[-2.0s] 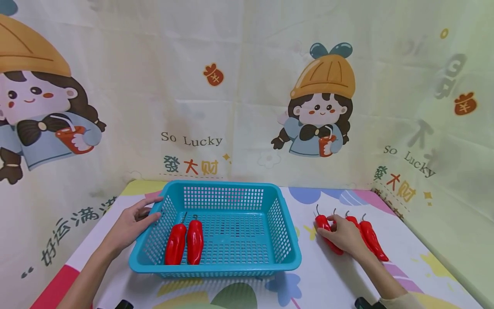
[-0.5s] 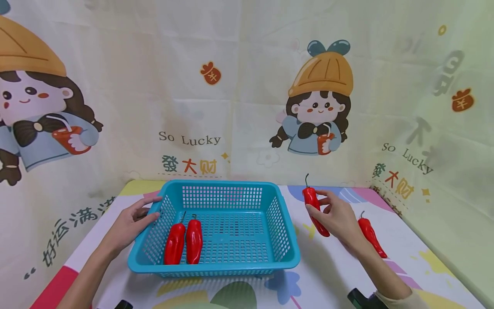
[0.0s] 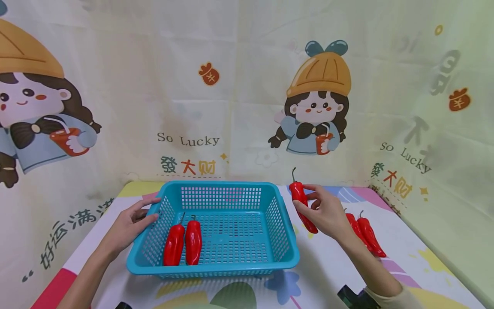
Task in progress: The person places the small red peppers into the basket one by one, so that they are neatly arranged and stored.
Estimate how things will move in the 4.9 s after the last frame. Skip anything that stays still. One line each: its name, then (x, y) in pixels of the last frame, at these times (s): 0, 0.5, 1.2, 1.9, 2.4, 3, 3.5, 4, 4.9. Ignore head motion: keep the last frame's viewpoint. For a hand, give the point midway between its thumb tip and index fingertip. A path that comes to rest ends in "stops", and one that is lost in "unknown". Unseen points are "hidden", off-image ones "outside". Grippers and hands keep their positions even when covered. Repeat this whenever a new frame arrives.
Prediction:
small red pepper: (303, 207) (292, 208) (279, 209) (259, 213) (246, 218) (232, 220) (224, 232) (216, 238) (210, 242)
right hand: (300, 199) (290, 199) (276, 201) (254, 205) (242, 209) (229, 212) (221, 224) stops

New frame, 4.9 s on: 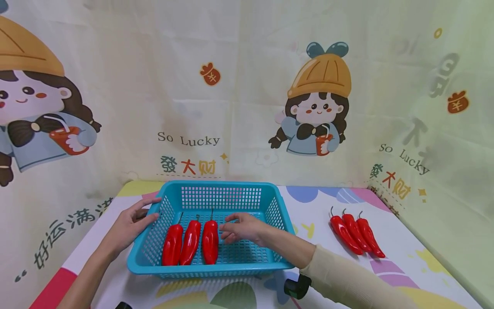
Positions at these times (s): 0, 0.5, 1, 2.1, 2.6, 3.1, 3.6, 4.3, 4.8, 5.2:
right hand: (220, 227) (227, 218) (237, 214) (258, 215) (274, 213) (288, 215) (302, 217) (313, 218) (320, 221) (325, 222)

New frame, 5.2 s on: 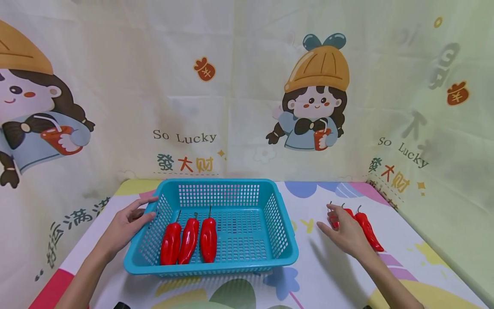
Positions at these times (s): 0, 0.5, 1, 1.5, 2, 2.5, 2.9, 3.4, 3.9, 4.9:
small red pepper: (335, 219) (335, 219) (340, 224) (339, 224) (335, 229) (336, 228) (334, 230) (328, 229) (322, 227) (312, 221)
right hand: (324, 218) (330, 220) (335, 219) (336, 221) (333, 230) (333, 227) (330, 223) (325, 218) (320, 214) (312, 205)

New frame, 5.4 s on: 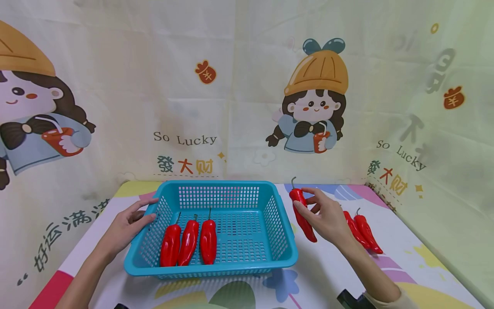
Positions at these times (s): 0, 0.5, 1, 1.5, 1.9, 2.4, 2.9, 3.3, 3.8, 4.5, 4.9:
small red pepper: (302, 215) (291, 214) (281, 214) (268, 219) (256, 223) (244, 228) (236, 233) (233, 237) (227, 240) (223, 241) (223, 242)
right hand: (299, 201) (289, 200) (277, 200) (263, 204) (251, 207) (239, 212) (232, 220) (230, 225) stops

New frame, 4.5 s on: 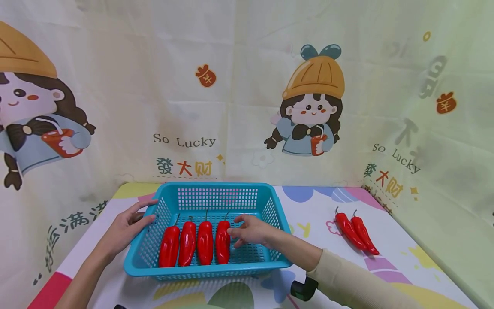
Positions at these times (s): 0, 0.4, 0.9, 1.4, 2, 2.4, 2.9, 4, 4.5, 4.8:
right hand: (229, 230) (229, 227) (234, 222) (242, 221) (258, 217) (270, 213) (287, 210) (309, 214) (319, 215) (325, 216)

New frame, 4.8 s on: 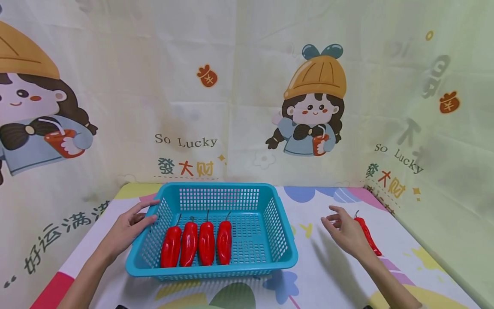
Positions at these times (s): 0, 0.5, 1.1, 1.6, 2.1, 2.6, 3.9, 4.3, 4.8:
small red pepper: (351, 229) (351, 229) (347, 226) (348, 226) (347, 226) (348, 226) (344, 226) (338, 224) (330, 221)
right hand: (327, 217) (335, 217) (345, 220) (346, 223) (345, 226) (345, 225) (344, 227) (337, 223) (329, 219)

